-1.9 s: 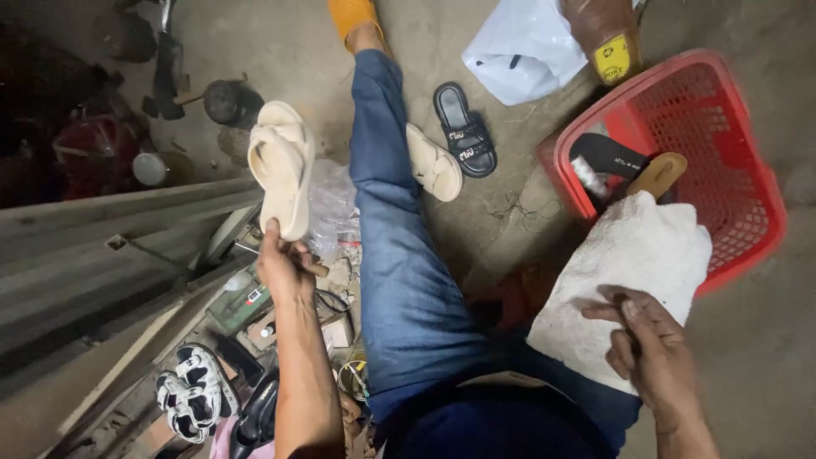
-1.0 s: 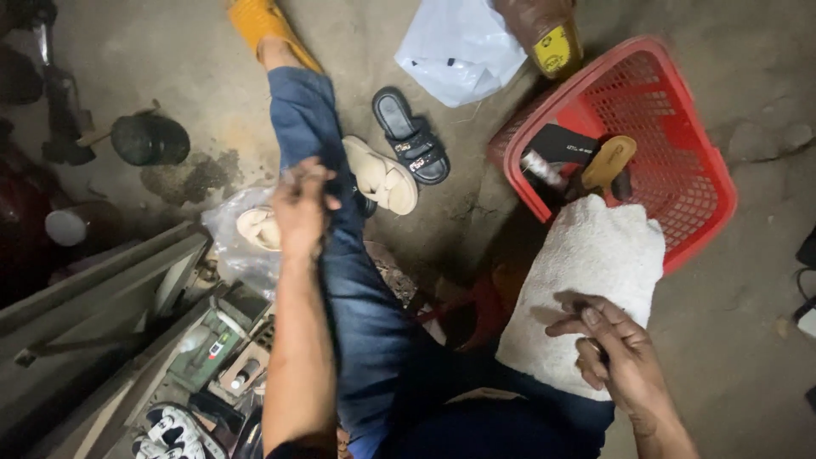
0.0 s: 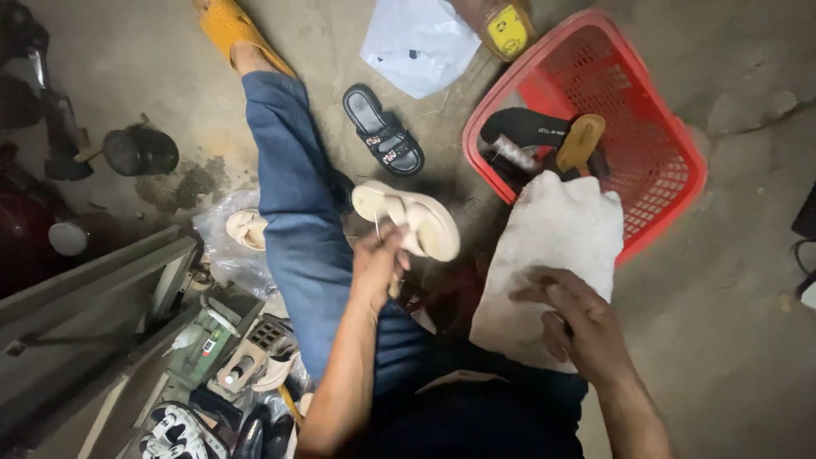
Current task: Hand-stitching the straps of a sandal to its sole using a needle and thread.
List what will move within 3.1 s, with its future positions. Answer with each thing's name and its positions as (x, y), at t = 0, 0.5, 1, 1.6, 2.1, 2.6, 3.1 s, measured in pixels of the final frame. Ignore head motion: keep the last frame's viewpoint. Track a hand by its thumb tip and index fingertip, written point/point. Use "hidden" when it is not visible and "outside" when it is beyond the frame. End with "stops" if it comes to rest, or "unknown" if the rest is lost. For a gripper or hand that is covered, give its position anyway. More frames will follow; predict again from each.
cream cross-strap sandal: (407, 221) (460, 303) (557, 303) (520, 325) (520, 327) (540, 335) (533, 336)
wooden-handled stitching awl: hidden (433, 380) (354, 299) (323, 299) (474, 344) (487, 345) (488, 344)
left hand: (399, 232)/(406, 227) (469, 378)/(481, 350) (365, 311)/(360, 294) (325, 320)/(326, 292) (449, 385)/(467, 351) (455, 387)/(477, 359) (454, 383)/(479, 359)
right hand: (557, 288)/(532, 272) (517, 345)/(508, 306) (646, 374)/(616, 321) (616, 378)/(594, 330) (610, 365)/(582, 317) (603, 371)/(588, 320) (599, 381)/(580, 322)

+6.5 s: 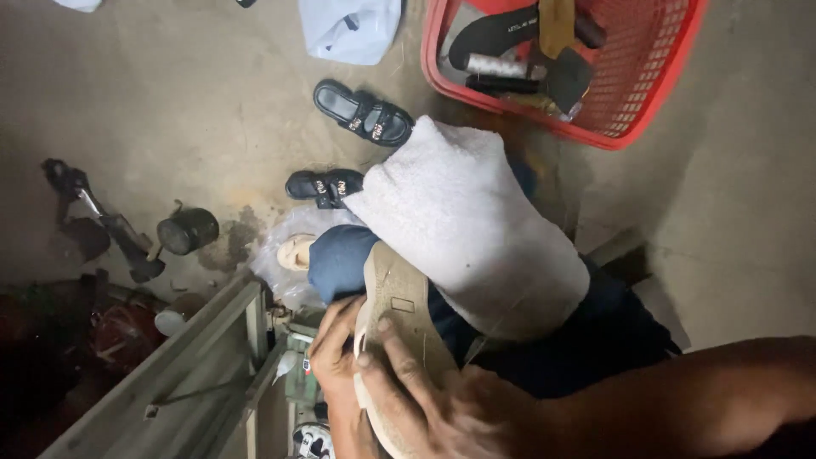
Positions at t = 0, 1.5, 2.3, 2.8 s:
cream cross-strap sandal: (402, 344) (444, 397) (424, 364) (429, 353)
wooden-handled stitching awl: hidden (365, 376) (368, 337) hidden
left hand: (384, 334)/(370, 302) (437, 368)/(439, 350) (369, 353)/(361, 329) (393, 332)/(388, 313)

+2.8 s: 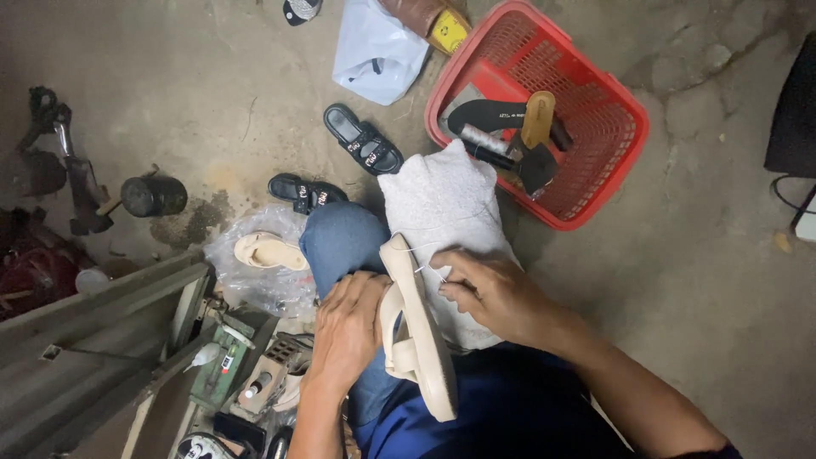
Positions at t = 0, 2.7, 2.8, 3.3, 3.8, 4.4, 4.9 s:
cream cross-strap sandal: (417, 326) (433, 314) (433, 314) (433, 314) (430, 305) (468, 295) (490, 278)
wooden-handled stitching awl: hidden (307, 402) (308, 407) hidden hidden (319, 328) (416, 286)
white thread: (421, 269) (420, 268) (396, 288) (390, 284) (389, 281) (355, 277) (341, 266)
left hand: (387, 302)/(388, 283) (313, 364)/(310, 355) (306, 393)/(302, 385) outside outside (337, 326)/(316, 307) (403, 329)/(406, 301)
right hand: (448, 292)/(436, 270) (676, 229)/(699, 191) (588, 254)/(598, 231) (452, 304)/(472, 305) (435, 412)/(433, 305) (506, 338)/(501, 293) (566, 280)/(532, 246)

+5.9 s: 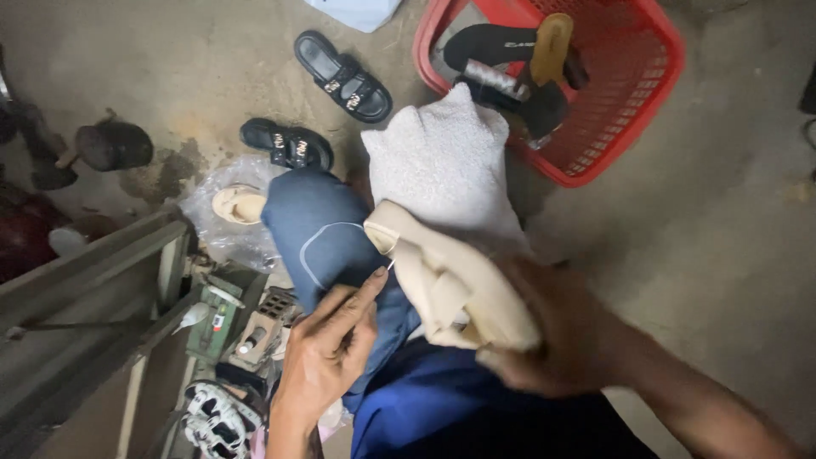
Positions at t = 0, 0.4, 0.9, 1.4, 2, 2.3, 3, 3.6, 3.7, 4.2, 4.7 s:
cream cross-strap sandal: (451, 280) (420, 303) (424, 298) (394, 300) (408, 306) (411, 314) (403, 317) (407, 314) (407, 310) (407, 310) (399, 311)
wooden-handled stitching awl: (386, 269) (368, 279) hidden hidden hidden hidden hidden hidden (350, 307) (341, 300) (370, 288)
white thread: (325, 228) (450, 237) (471, 250) (426, 241) (432, 248) (416, 252) (352, 217) (412, 266) (411, 267) (373, 279) (349, 249)
left hand: (369, 315)/(381, 277) (358, 310)/(371, 280) (372, 293)/(391, 261) (351, 284)/(347, 250) (364, 291)/(362, 259) (369, 290)/(377, 271) (367, 281)/(376, 286) (370, 292)/(356, 300) (367, 297)/(337, 308) (345, 306)/(334, 334) (375, 298)/(366, 266)
right hand: (494, 354)/(473, 263) (425, 367)/(445, 294) (422, 372)/(432, 284) (359, 406)/(382, 294) (371, 425)/(395, 304) (509, 200)/(524, 186) (421, 272)/(405, 259) (445, 275)/(430, 249) (443, 279)/(426, 249) (490, 317)/(473, 307) (429, 406)/(438, 288)

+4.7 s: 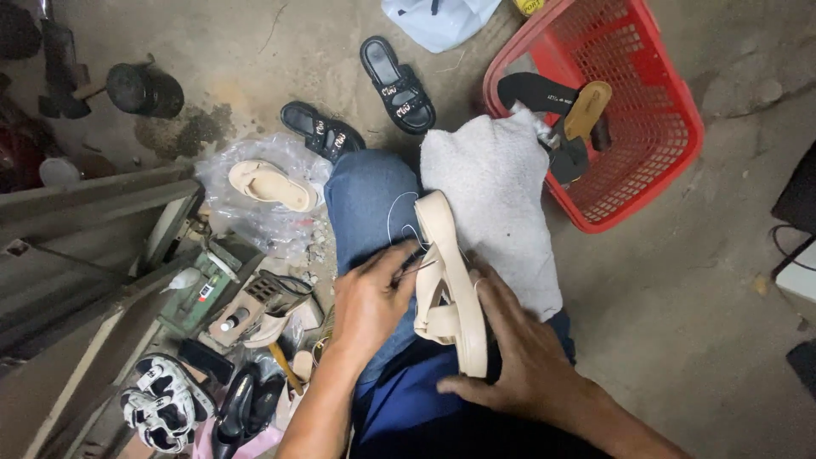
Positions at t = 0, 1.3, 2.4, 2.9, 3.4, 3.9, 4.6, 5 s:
cream cross-strap sandal: (450, 284) (462, 247) (486, 251) (504, 257) (503, 255) (506, 263) (521, 264) (510, 266)
wooden-handled stitching awl: (411, 264) hidden (389, 268) (471, 247) (467, 245) (445, 253) hidden hidden
white thread: (398, 223) (409, 274) (378, 208) (382, 194) (377, 199) (399, 185) (509, 252) (503, 254)
left hand: (414, 274)/(411, 243) (377, 409)/(371, 394) (380, 312)/(376, 273) (445, 288)/(460, 250) (443, 288)/(459, 250) (416, 297)/(440, 259) (415, 285)/(441, 256) (419, 278)/(446, 248)
right hand: (451, 388)/(480, 274) (481, 297)/(493, 250) (526, 296)/(532, 240) (587, 280)/(556, 231) (583, 279)/(550, 228) (530, 319)/(530, 261) (481, 350)/(517, 271) (470, 351)/(516, 275)

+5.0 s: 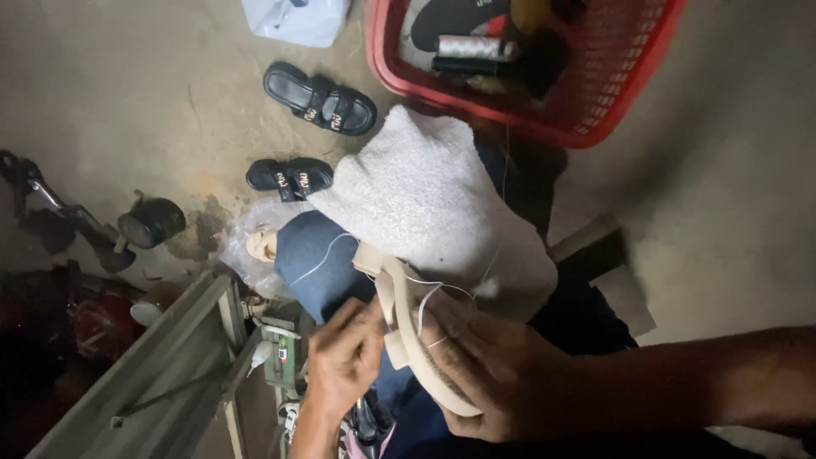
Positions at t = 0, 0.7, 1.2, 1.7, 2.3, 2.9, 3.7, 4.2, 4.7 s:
cream cross-strap sandal: (408, 330) (402, 340) (414, 340) (403, 327) (408, 353) (411, 349) (414, 344) (414, 344) (414, 337)
wooden-handled stitching awl: hidden hidden hidden hidden hidden hidden (356, 361) (350, 382) (377, 417)
white thread: (431, 288) (401, 273) (407, 296) (406, 283) (393, 318) (405, 305) (414, 300) (425, 316) (362, 309)
left hand: (382, 325)/(389, 291) (358, 326)/(356, 305) (373, 338)/(371, 319) (381, 325)/(385, 305) (379, 342)/(377, 325) (382, 341)/(379, 327) (367, 356)/(349, 378) (373, 358)/(371, 361) (388, 388)/(385, 398)
right hand: (439, 397)/(431, 325) (586, 140)/(611, 85) (460, 329)/(464, 325) (424, 422)/(417, 320) (464, 365)/(447, 365) (449, 300)/(412, 260) (447, 312)/(415, 285) (537, 448)/(555, 447) (453, 411)/(433, 318)

